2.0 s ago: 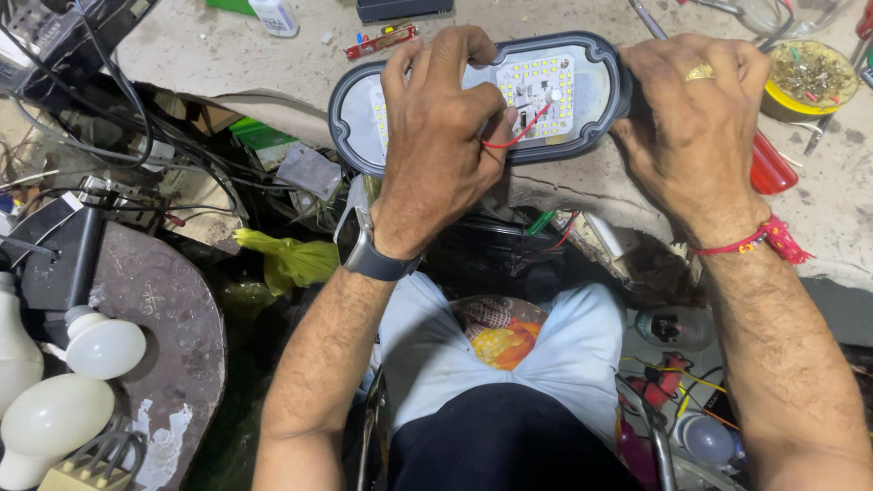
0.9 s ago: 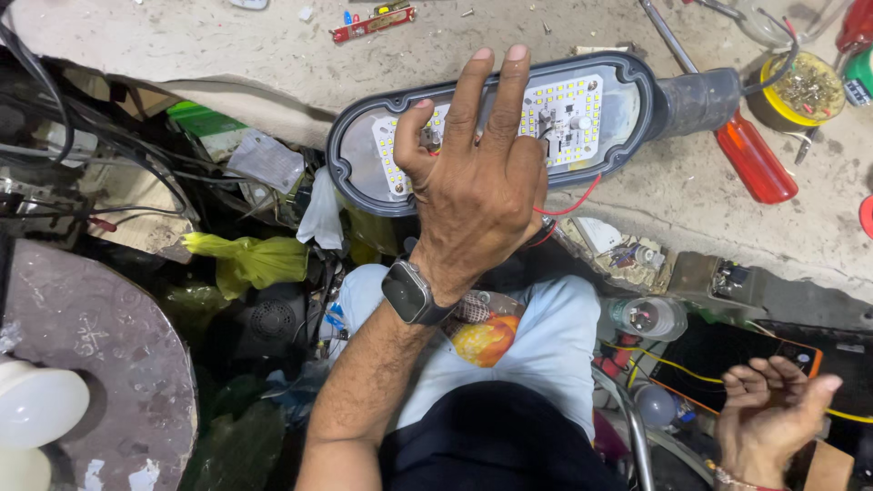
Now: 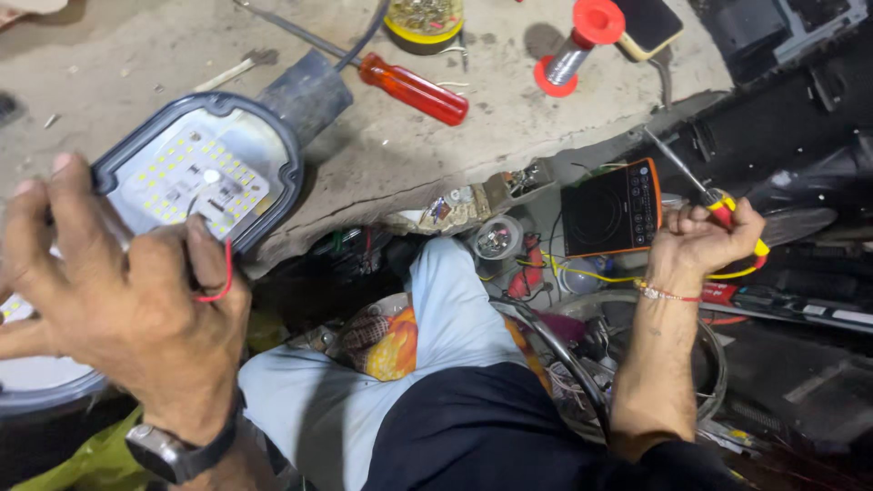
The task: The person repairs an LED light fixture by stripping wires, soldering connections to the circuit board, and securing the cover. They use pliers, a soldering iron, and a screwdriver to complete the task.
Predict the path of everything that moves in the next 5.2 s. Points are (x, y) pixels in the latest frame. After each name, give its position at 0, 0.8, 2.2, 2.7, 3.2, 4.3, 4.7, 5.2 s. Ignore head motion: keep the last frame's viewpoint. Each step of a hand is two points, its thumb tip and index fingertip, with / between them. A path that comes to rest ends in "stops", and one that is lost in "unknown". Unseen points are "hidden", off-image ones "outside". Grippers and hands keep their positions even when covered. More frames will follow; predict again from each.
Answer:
grey LED light fixture: (136, 225) (149, 228) (140, 286) (126, 297) (126, 296) (129, 288) (126, 288) (135, 279)
yellow and red soldering iron: (723, 211) (729, 146) hidden (408, 245) (355, 268) (324, 336) (349, 307) (493, 265)
left hand: (192, 258)/(179, 266) (198, 274)/(185, 278) (185, 281)/(189, 299) (182, 281)/(187, 301) (179, 283)/(189, 303) (181, 280)/(188, 302) (178, 281)/(188, 299) (178, 280)/(187, 294)
right hand: (747, 190)/(719, 194) (731, 141)/(721, 141) unknown

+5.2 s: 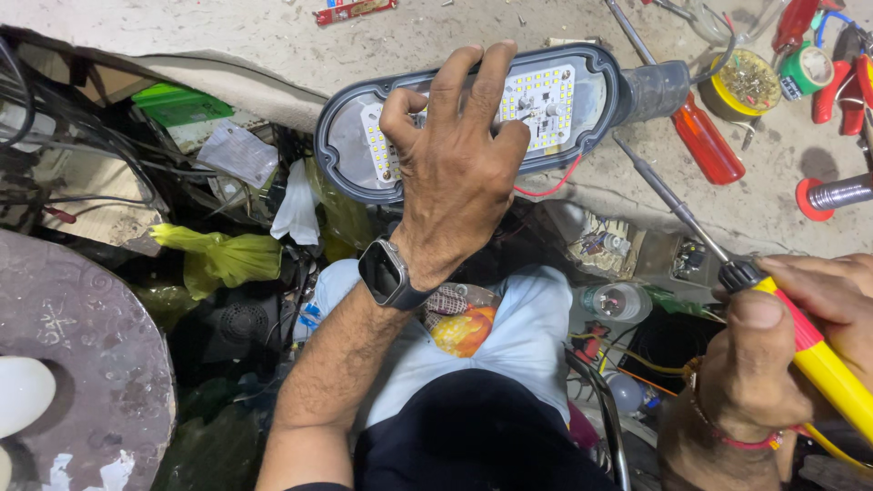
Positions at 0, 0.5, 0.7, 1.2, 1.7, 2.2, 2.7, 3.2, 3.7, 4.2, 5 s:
grey LED light fixture: (480, 121) (478, 112) (488, 102) (483, 92) (477, 87) (491, 79) (486, 81) (485, 83) (493, 95) stops
yellow and red soldering iron: (771, 297) (767, 133) (712, 97) (708, 100) (704, 94) (732, 109) (714, 113) (705, 124) (715, 129) outside outside
left hand: (497, 144)/(493, 157) (503, 139)/(500, 143) (509, 130)/(500, 130) (531, 246)/(520, 175) (523, 183)/(554, 145) (534, 183)/(557, 147) (555, 147)/(550, 136) (557, 144)/(554, 132) (552, 142)/(546, 136) (563, 141)/(564, 139) (574, 142)/(563, 146)
right hand: (771, 281)/(798, 252) (705, 150)/(784, 96) (618, 167)/(701, 79) (619, 150)/(698, 89) (622, 156)/(703, 101) (612, 159)/(702, 100) (611, 165)/(699, 96) (600, 166)/(685, 108) (636, 196)/(721, 138) outside outside

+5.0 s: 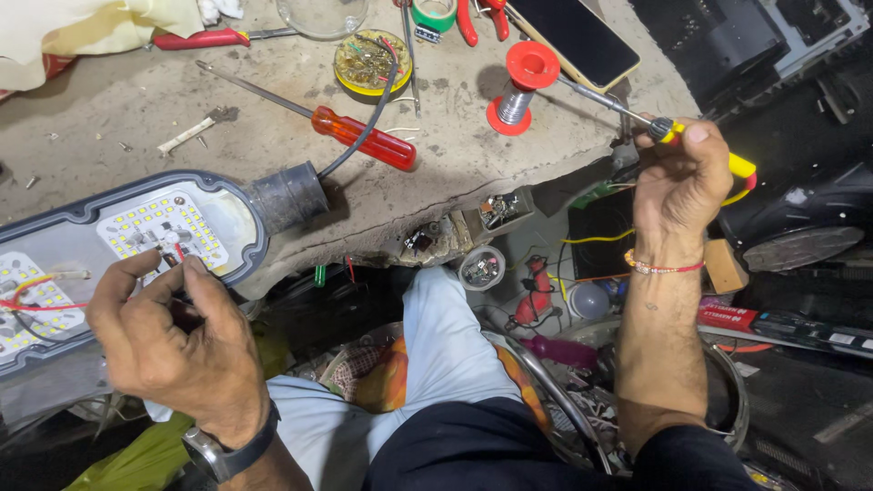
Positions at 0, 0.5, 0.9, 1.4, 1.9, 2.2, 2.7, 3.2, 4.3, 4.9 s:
yellow and red soldering iron: (675, 132) (623, 98) (539, 89) (405, 75) (220, 56) (225, 51) (222, 49) (220, 56) (727, 116) (661, 164)
left hand: (189, 271)/(184, 282) (173, 283)/(154, 285) (180, 289)/(164, 301) (190, 298)/(179, 306) (180, 298)/(172, 305) (182, 298)/(169, 302) (179, 298)/(169, 302) (178, 292)/(169, 310) (188, 280)/(181, 282) (193, 275)/(183, 274)
right hand: (701, 141)/(687, 137) (645, 128)/(638, 129) unknown

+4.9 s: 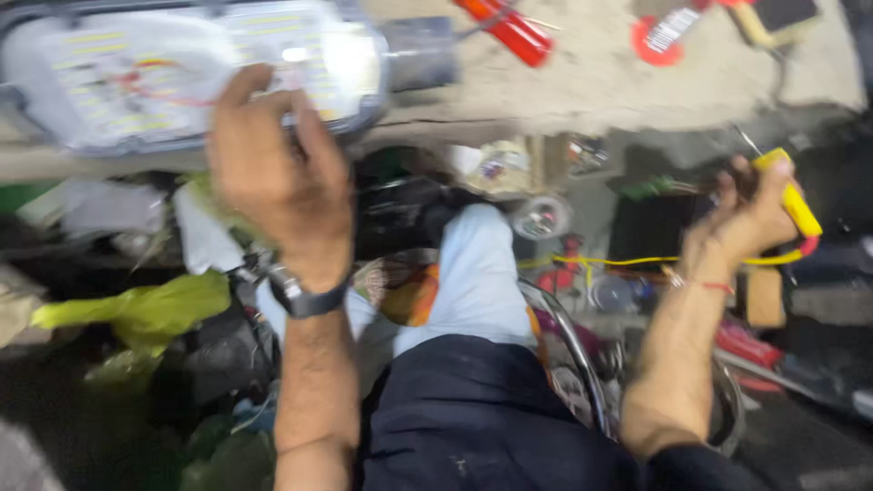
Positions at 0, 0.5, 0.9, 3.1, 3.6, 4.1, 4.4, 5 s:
grey LED light fixture: (205, 75) (205, 75) (198, 71) (234, 3) (288, 48) (283, 32) (238, 30) (238, 30)
yellow and red soldering iron: (777, 170) hidden hidden (699, 207) stops
left hand: (294, 99)/(287, 94) (266, 213)/(259, 200) (249, 194)/(270, 152) (128, 75)/(103, 15) outside outside (128, 68)/(167, 25) (350, 118)/(361, 74)
right hand: (781, 186)/(763, 181) (485, 166)/(526, 104) (346, 124)/(301, 24) (387, 36)/outside unknown

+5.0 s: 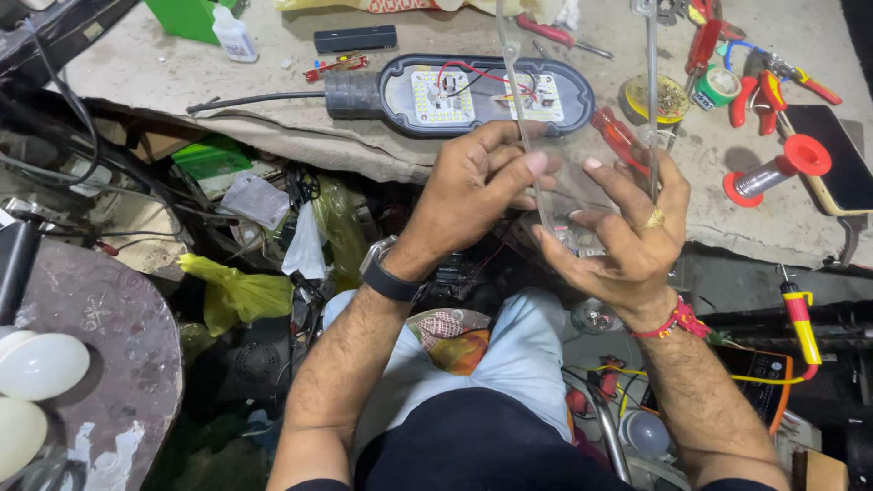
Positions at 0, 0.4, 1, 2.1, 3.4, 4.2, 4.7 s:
clear plastic cover: (584, 116) (559, 158) (563, 44) (493, 82) hidden (605, 113) outside
left hand: (533, 158)/(544, 136) (544, 191)/(557, 169) (355, 73)/(346, 54) (430, 150)/(388, 31) (419, 157)/(375, 2) (536, 217)/(513, 173) (467, 119)/(453, 77)
right hand: (541, 223)/(578, 212) (556, 314)/(600, 168) (615, 143)/(607, 24) (581, 154)/(534, 65) unknown

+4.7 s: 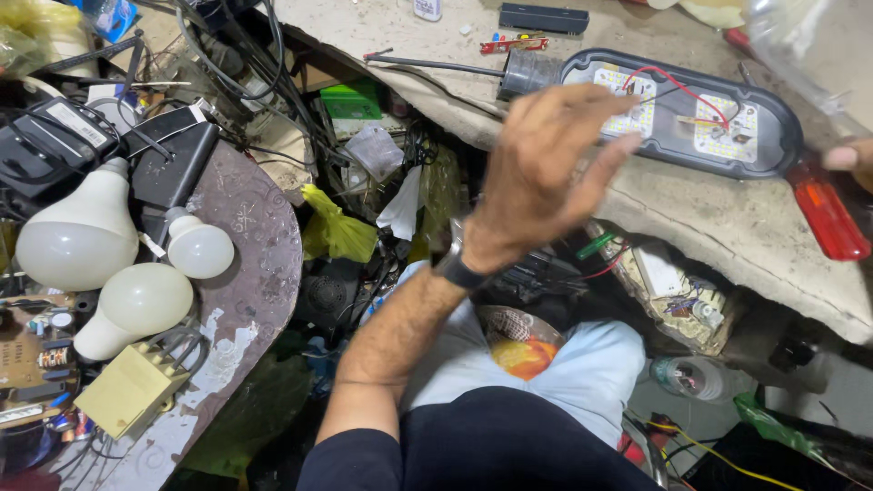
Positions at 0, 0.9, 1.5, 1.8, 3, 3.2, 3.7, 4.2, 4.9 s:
grey LED light fixture: (675, 112) (675, 112) (675, 112) (657, 118) (683, 120) (698, 128) (635, 168) (615, 158) (641, 146)
clear plastic cover: (816, 55) (655, 116) (649, 127) (654, 129) (661, 126) (664, 137) (608, 184) (606, 181) (622, 171)
left hand: (629, 150)/(632, 105) (546, 119)/(570, 54) (590, 148)/(569, 69) (600, 140)/(574, 90) (566, 140)/(571, 61) (569, 141)/(595, 55) (560, 223)/(682, 134) (581, 202)/(664, 130) (588, 199)/(662, 135)
right hand: (745, 185)/(806, 63) (689, 177)/(676, 83) (671, 192)/(661, 89) (667, 187)/(669, 83) (740, 179)/(767, 119) (717, 200)/(753, 144) (695, 236)/(701, 198) (683, 73)/(683, 62) (723, 152)/(719, 139)

